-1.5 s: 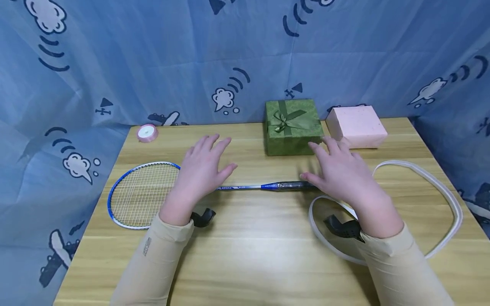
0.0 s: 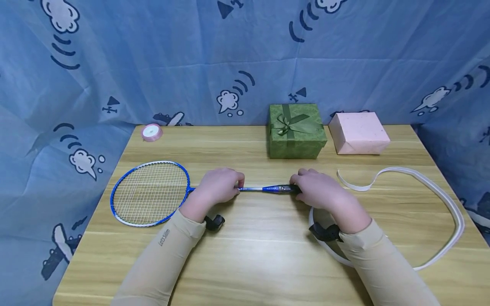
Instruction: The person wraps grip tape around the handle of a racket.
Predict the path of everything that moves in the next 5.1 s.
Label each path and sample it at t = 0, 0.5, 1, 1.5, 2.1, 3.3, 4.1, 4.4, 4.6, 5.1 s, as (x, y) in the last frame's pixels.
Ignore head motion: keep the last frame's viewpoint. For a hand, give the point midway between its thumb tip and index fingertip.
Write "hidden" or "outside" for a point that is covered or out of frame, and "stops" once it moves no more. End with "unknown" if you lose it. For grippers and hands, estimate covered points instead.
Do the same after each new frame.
blue and white badminton racket: (224, 189) (223, 187) (215, 172) (206, 161) (196, 153) (189, 148) (191, 149) (193, 151) (191, 153) (190, 157)
left hand: (247, 189) (249, 186) (244, 176) (241, 166) (233, 157) (226, 153) (280, 160) (279, 161) (281, 163) (283, 166)
right hand: (302, 192) (303, 188) (303, 186) (305, 178) (310, 171) (319, 162) (323, 163) (325, 163) (325, 166) (392, 203)

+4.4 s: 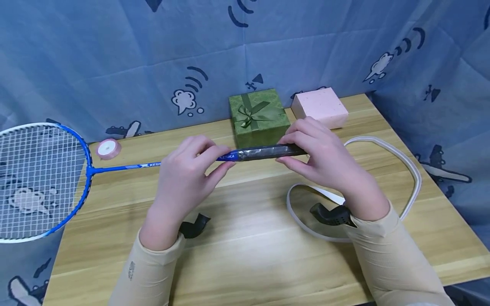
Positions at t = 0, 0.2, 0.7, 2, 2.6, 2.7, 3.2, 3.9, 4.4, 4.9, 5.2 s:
blue and white badminton racket: (142, 167) (140, 169) (140, 173) (136, 175) (132, 172) (131, 171) (127, 169) stops
white grip tape strip: (415, 194) (415, 194) (415, 194) (417, 201) (417, 202) (414, 202) (394, 209) (405, 203) (395, 195) (365, 187) (354, 186)
left hand: (241, 158) (243, 160) (245, 163) (241, 163) (235, 157) (234, 155) (226, 148) (221, 145) (221, 144) (219, 145) (217, 144)
right hand: (287, 152) (288, 154) (355, 177) (350, 195) (313, 174) (307, 175) (279, 153) (259, 141) (249, 151) (240, 152) (237, 151)

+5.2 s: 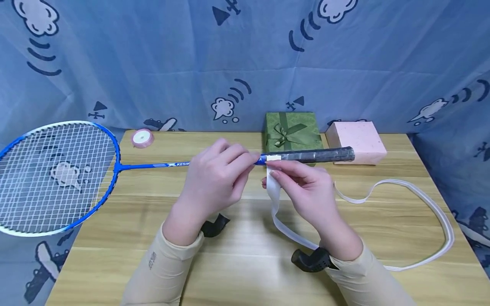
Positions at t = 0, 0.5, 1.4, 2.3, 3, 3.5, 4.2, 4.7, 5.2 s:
blue and white badminton racket: (170, 165) (166, 167) (167, 169) (155, 167) (162, 169) (164, 169) (174, 173) (174, 176) (168, 184)
white grip tape strip: (443, 252) (443, 253) (441, 260) (437, 257) (438, 259) (438, 258) (439, 255) (448, 264) (453, 269)
left hand: (261, 160) (265, 159) (263, 162) (254, 160) (256, 167) (257, 167) (269, 169) (275, 172) (278, 179)
right hand: (278, 171) (278, 174) (280, 177) (269, 181) (273, 169) (275, 174) (279, 172) (285, 181) (285, 185)

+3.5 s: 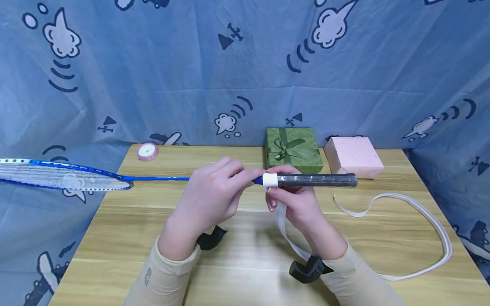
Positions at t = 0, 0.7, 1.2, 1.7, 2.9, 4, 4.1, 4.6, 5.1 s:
blue and white badminton racket: (170, 178) (180, 182) (179, 185) (174, 193) (170, 197) (177, 200) stops
white grip tape strip: (442, 263) (444, 260) (453, 269) (459, 275) (455, 274) (458, 272) (459, 272) stops
left hand: (260, 175) (271, 177) (277, 180) (280, 186) (276, 186) (278, 190) (278, 190) (278, 191) (276, 200)
right hand: (276, 181) (281, 180) (286, 189) (287, 192) (281, 202) (283, 199) (283, 201) (281, 205) (284, 205)

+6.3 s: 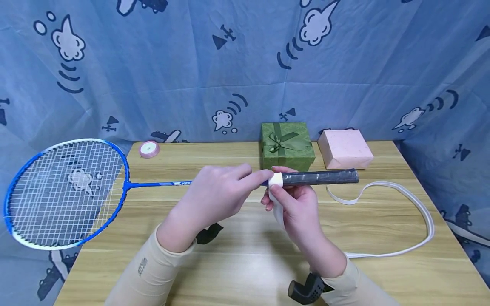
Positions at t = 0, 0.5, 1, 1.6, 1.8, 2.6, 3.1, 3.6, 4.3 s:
white grip tape strip: (431, 234) (430, 231) (429, 229) (426, 225) (424, 222) (421, 218) (421, 216) (418, 213) (417, 210)

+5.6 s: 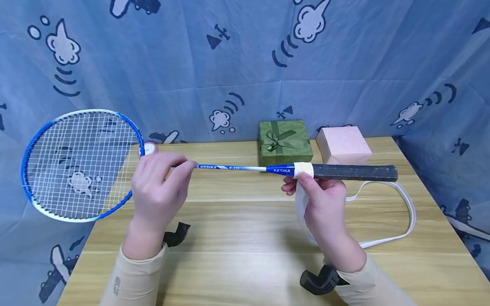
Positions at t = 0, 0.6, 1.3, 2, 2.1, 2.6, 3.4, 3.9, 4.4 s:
blue and white badminton racket: (198, 167) (195, 169) (198, 174) (195, 175) (195, 175) (198, 175) (198, 177) stops
white grip tape strip: (409, 201) (408, 198) (406, 195) (405, 194) (405, 194) (402, 192) (401, 190) (399, 189) (396, 188)
left hand: (198, 161) (197, 169) (205, 174) (205, 175) (205, 174) (204, 171) (212, 176) (212, 176) (212, 180)

